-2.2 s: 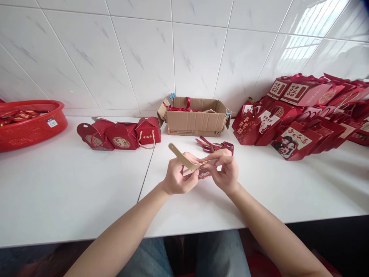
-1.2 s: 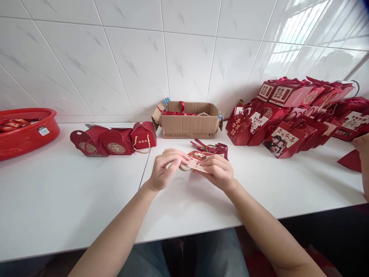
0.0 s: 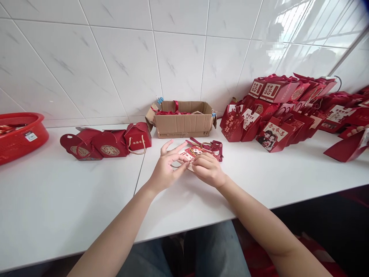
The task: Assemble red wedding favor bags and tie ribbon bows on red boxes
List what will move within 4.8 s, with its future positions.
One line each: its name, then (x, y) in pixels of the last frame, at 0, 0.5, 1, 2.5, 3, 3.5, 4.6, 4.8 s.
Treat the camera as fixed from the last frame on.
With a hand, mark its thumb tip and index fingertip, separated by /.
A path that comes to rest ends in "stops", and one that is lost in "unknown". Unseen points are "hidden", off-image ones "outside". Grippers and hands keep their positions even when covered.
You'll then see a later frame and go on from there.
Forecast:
red favor bag with cartoon couple: (193, 155) (192, 157) (193, 154) (191, 162) (191, 162) (191, 163) (185, 154) (185, 154)
tan handle strap: (176, 164) (175, 166) (176, 159) (179, 163) (179, 164) (184, 172) (183, 176) (183, 176)
left hand: (189, 165)/(188, 166) (178, 152)/(170, 141) (171, 145)/(167, 145) (184, 159)/(189, 157) (186, 160)/(190, 161) (187, 170)/(192, 167) (185, 168)/(195, 168) (185, 166)/(194, 167)
right hand: (190, 165)/(194, 172) (191, 164)/(195, 172) (191, 158)/(200, 165) (189, 166)/(197, 168) (189, 166)/(198, 168) (191, 167)/(199, 169) (194, 163)/(189, 160) (194, 163)/(191, 161)

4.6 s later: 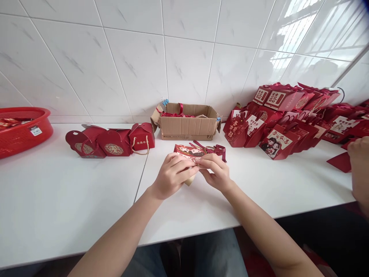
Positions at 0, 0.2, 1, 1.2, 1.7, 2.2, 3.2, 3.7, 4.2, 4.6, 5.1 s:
red favor bag with cartoon couple: (191, 156) (191, 157) (190, 162) (190, 163) (192, 163) (200, 158) (253, 141) (269, 143) stops
tan handle strap: (189, 179) (189, 179) (186, 176) (182, 173) (191, 162) (199, 137) (256, 128) (270, 130) stops
left hand: (191, 170)/(201, 171) (191, 169)/(200, 170) (190, 172)/(195, 171) (187, 172)/(188, 175) (190, 164)/(184, 143) (189, 163)/(187, 157) (189, 166)/(186, 154) (189, 167)/(186, 154) (189, 168)/(187, 154) (152, 148)/(134, 138) (148, 151)/(143, 150)
right hand: (200, 167)/(196, 163) (200, 166)/(197, 164) (198, 170)/(197, 175) (196, 172)/(195, 176) (200, 163)/(201, 160) (205, 154)/(208, 144) (246, 149)/(267, 144) (260, 155)/(279, 152) (261, 154)/(270, 152) (242, 148)/(256, 138) (214, 153)/(210, 144)

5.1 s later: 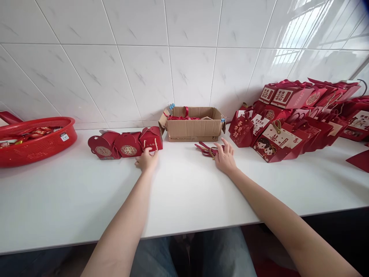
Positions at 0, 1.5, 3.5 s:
red box with gold rope handle: (152, 139) (184, 150) (184, 150)
left hand: (156, 152)/(152, 151) (167, 146)/(168, 148) (165, 146)/(169, 148)
right hand: (219, 153)/(215, 145) (207, 130)/(208, 121) (184, 119)/(183, 119)

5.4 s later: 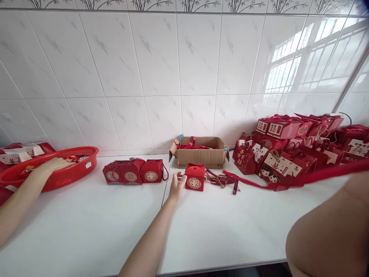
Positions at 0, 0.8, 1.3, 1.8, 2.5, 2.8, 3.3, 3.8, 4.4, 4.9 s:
red box with gold rope handle: (195, 177) (196, 176) (200, 176) (198, 177) (201, 182) (203, 184) (203, 184) (203, 184) (202, 186) (203, 188)
red satin ribbon: hidden (225, 193) (220, 198) (220, 199) (220, 199) (220, 198) (221, 197) (221, 197) (215, 169) (217, 193)
left hand: (185, 175)/(182, 173) (192, 171)/(190, 158) (200, 174)/(194, 169) (192, 175)/(188, 171) (194, 177)/(196, 174) (193, 177)/(196, 173) (193, 178)/(197, 175) (193, 178)/(197, 176) (192, 180)/(196, 177) (191, 174)/(187, 174)

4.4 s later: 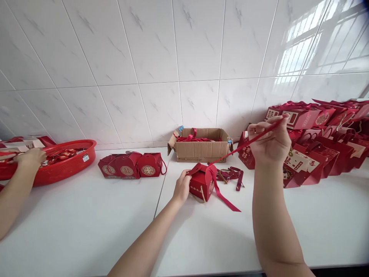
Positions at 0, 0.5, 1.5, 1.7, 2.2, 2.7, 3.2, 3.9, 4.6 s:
red box with gold rope handle: (201, 182) (201, 186) (206, 188) (206, 188) (204, 185) (207, 184) (207, 184) (207, 184) (193, 195)
red satin ribbon: (214, 165) (217, 191) (220, 188) (215, 179) (198, 169) (200, 168) (205, 167) (204, 168) (192, 177)
left hand: (190, 176)/(194, 172) (189, 169)/(185, 169) (191, 168)/(189, 176) (185, 159)/(184, 165) (153, 123)/(156, 130) (164, 128)/(164, 135) (172, 131)/(174, 130) (185, 128)/(181, 130) (184, 117)/(178, 118)
right hand: (280, 118)/(278, 118) (194, 166)/(198, 163) (191, 171)/(194, 164) (195, 164)/(196, 161) (220, 186)/(216, 177) (218, 159)/(216, 155) (220, 146)/(214, 139) (222, 128)/(220, 133) (210, 126)/(210, 131)

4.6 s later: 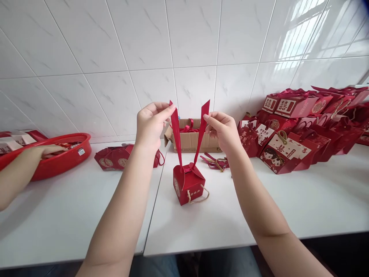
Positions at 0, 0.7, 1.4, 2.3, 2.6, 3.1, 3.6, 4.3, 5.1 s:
red box with gold rope handle: (189, 184) (191, 184) (191, 183) (196, 180) stops
red satin ribbon: (187, 168) (189, 170) (190, 153) (200, 146) (200, 141) (196, 141) (194, 158) (193, 167) (192, 170)
left hand: (177, 107)/(171, 108) (179, 105)/(174, 108) (192, 110)/(185, 108) (196, 145)/(195, 144) (190, 130)/(188, 140) (195, 125)/(195, 135) (169, 148)/(170, 152) (163, 166)/(159, 163) (189, 174)/(186, 166)
right hand: (204, 116)/(204, 121) (205, 116)/(207, 123) (184, 119)/(189, 130) (202, 121)/(194, 129) (201, 126)/(198, 135) (198, 131)/(189, 132) (218, 148)/(221, 160) (232, 152)/(234, 148) (200, 171)/(197, 170)

